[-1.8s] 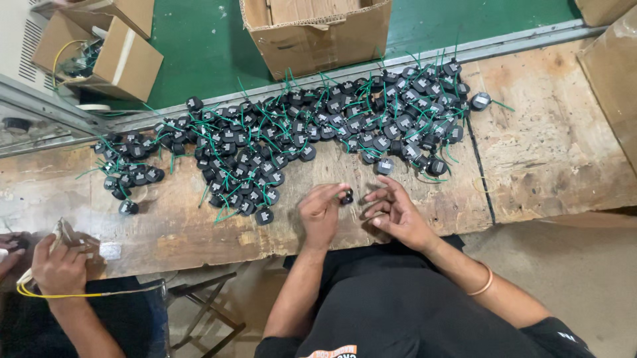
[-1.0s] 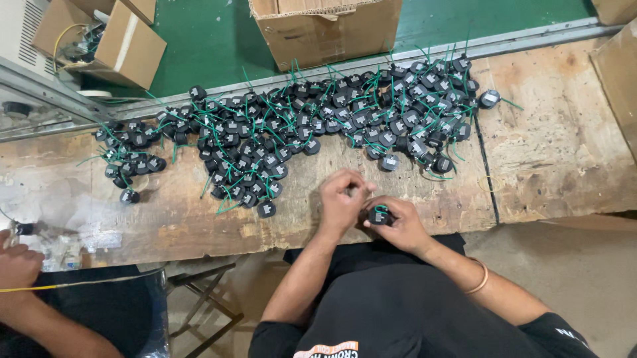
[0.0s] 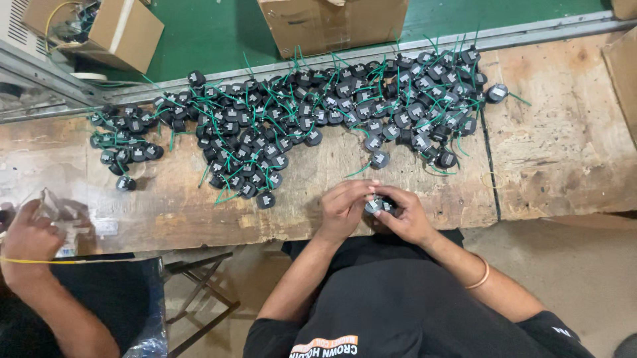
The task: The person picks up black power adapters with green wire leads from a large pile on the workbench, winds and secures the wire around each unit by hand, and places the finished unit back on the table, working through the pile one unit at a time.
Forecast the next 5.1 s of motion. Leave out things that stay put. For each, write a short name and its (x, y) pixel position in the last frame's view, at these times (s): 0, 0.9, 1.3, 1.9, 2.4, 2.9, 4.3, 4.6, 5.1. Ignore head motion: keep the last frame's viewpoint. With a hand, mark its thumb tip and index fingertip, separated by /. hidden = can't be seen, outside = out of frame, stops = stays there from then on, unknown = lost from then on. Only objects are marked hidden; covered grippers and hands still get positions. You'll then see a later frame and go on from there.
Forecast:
black adapter with green wire: (389, 206) (353, 218) (328, 226) hidden hidden hidden hidden hidden hidden
black adapter with green wire: (374, 205) (361, 230) (331, 213) hidden hidden hidden hidden hidden hidden
black adapter with green wire: (351, 119) (326, 139) (313, 211) (325, 235) (357, 238) (380, 234) (387, 234) (396, 223) (389, 225)
black adapter with green wire: (314, 137) (314, 137) (314, 137) (314, 137) (248, 145) (230, 169) (230, 169) (249, 194) (318, 240)
black adapter with green wire: (335, 116) (335, 116) (335, 116) (335, 116) (276, 126) (304, 167) (375, 217) (380, 201) (378, 205)
left hand: (369, 192)/(371, 188) (325, 150)/(323, 149) (293, 199)/(295, 196) (286, 234)/(268, 222) (220, 150)/(219, 138) (277, 182)/(262, 177) (281, 210)/(271, 201) (272, 183)/(258, 164) (310, 230)/(308, 220)
right hand: (380, 214)/(376, 193) (343, 227)/(340, 206) (314, 250)/(323, 195) (292, 264)/(298, 234) (304, 263)/(325, 249) (333, 246)/(342, 199) (341, 257)/(338, 222) (360, 238)/(345, 193) (344, 244)/(342, 210)

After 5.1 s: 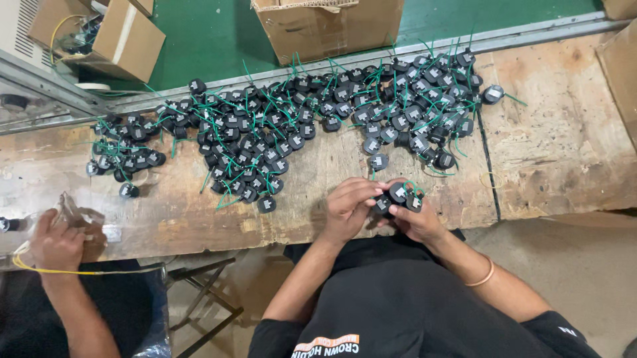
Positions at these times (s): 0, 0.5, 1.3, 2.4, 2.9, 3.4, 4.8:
black adapter with green wire: (414, 203) (424, 200) (414, 197) (415, 195) (597, 117) hidden hidden
black adapter with green wire: (398, 192) (409, 190) (404, 182) (404, 181) (580, 122) hidden hidden
black adapter with green wire: (378, 162) (378, 162) (387, 183) hidden hidden hidden hidden
black adapter with green wire: (371, 145) (371, 145) (371, 145) (371, 145) (377, 144) hidden (385, 204)
left hand: (375, 198)/(377, 191) (354, 178)/(361, 171) (377, 181)/(378, 179) (379, 189)/(380, 185) (378, 178)/(370, 150) (383, 181)/(379, 149) (365, 137)/(359, 125)
right hand: (393, 210)/(388, 188) (405, 206)/(398, 185) (393, 207)/(397, 177) (397, 203)/(399, 174) (571, 142)/(593, 117) (586, 97)/(593, 77) (377, 209)/(376, 192)

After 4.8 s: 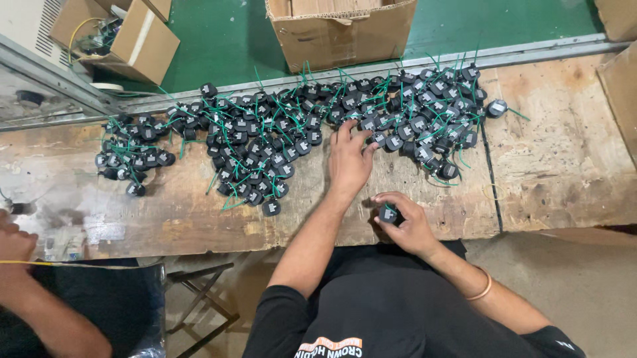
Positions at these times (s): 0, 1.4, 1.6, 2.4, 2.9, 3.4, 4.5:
black adapter with green wire: (377, 140) (396, 211) (397, 209) hidden hidden hidden hidden
black adapter with green wire: hidden (341, 134) (338, 131) (397, 216) (404, 220) (387, 237) (395, 228)
left hand: (370, 146)/(365, 134) (353, 151)/(344, 147) (358, 152)/(345, 135) (387, 214)/(387, 207) (341, 210)/(326, 205) (289, 187)/(266, 181) (339, 204)/(326, 192)
right hand: (380, 219)/(380, 201) (384, 219)/(387, 202) (387, 218)/(385, 200) (382, 226)/(386, 208) (381, 227)/(392, 215) (365, 246)/(376, 237) (372, 237)/(383, 229)

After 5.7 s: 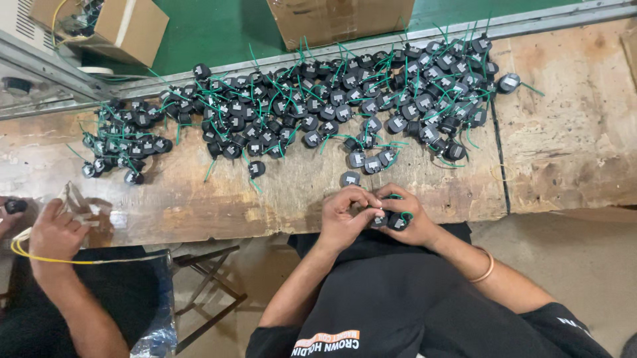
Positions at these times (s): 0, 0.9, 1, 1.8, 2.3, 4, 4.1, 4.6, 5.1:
black adapter with green wire: (398, 221) (415, 195) (413, 201) (424, 190) (424, 187) hidden hidden hidden hidden
black adapter with green wire: (378, 218) (401, 183) (396, 194) (413, 180) (413, 176) hidden hidden hidden hidden
black adapter with green wire: (349, 180) (367, 211) (380, 207) (392, 196) (391, 180) hidden hidden hidden hidden
black adapter with green wire: (356, 159) (356, 159) (356, 159) (357, 161) (359, 182) hidden hidden hidden hidden
black adapter with green wire: hidden hidden hidden hidden hidden hidden hidden (338, 195) (380, 199)
left hand: (381, 211)/(367, 204) (357, 198)/(365, 194) (370, 195)/(377, 193) (357, 172)/(356, 156) (360, 184)/(354, 174) (372, 179)/(373, 169) (364, 181)/(369, 168) (339, 187)/(332, 163) (369, 204)/(373, 194)
right hand: (376, 229)/(373, 207) (400, 204)/(391, 182) (393, 210)/(385, 189) (405, 197)/(401, 179) (409, 193)/(404, 169) outside (511, 159)/(511, 152) (375, 214)/(371, 180) (368, 215)/(369, 202)

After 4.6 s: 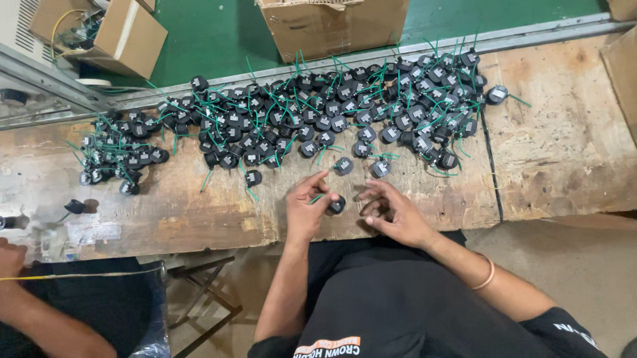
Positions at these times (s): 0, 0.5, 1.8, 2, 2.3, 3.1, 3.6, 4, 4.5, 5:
black adapter with green wire: (343, 166) (343, 166) (376, 205) (369, 213) (384, 201) hidden hidden hidden hidden hidden
black adapter with green wire: (336, 204) (376, 207) (388, 209) (384, 213) hidden hidden hidden hidden hidden hidden
black adapter with green wire: (308, 149) (308, 149) (308, 149) (308, 149) (306, 151) (377, 220) (398, 216) (394, 218) (404, 222) (435, 202)
black adapter with green wire: (325, 138) (325, 138) (325, 138) (325, 138) (325, 138) (325, 138) (354, 179) (379, 215) (385, 215) (414, 191)
left hand: (337, 196)/(330, 173) (366, 211)/(370, 202) (369, 211)/(363, 203) (370, 197)/(354, 194) (314, 158)/(317, 149) (382, 212)/(368, 208) (339, 157)/(331, 155) (380, 205)/(379, 200) (382, 214)/(371, 208) (362, 168)/(354, 158)
right hand: (372, 221)/(367, 189) (365, 222)/(365, 210) (368, 218)/(368, 200) (369, 221)/(368, 202) (375, 211)/(377, 182) (372, 233)/(371, 212) (373, 229)/(378, 210) (370, 229)/(372, 207) (378, 230)/(379, 207) (425, 202)/(413, 180)

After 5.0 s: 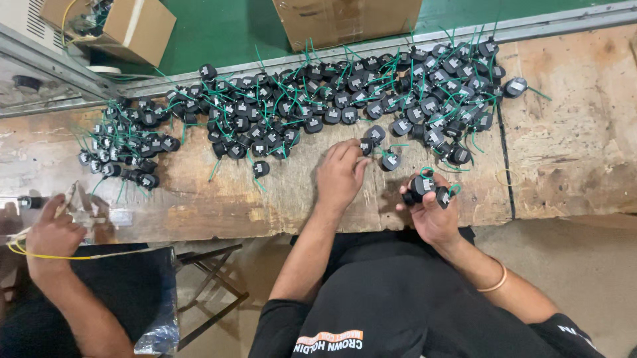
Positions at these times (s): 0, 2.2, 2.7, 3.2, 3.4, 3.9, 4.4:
black adapter with green wire: (389, 161) (388, 164) (397, 208) (395, 216) (407, 206) stops
left hand: (370, 160)/(362, 150) (381, 165)/(381, 157) (391, 204)/(401, 192) (397, 209)/(384, 203) (378, 189)/(369, 181) (398, 201)/(402, 199) (368, 151)/(374, 142)

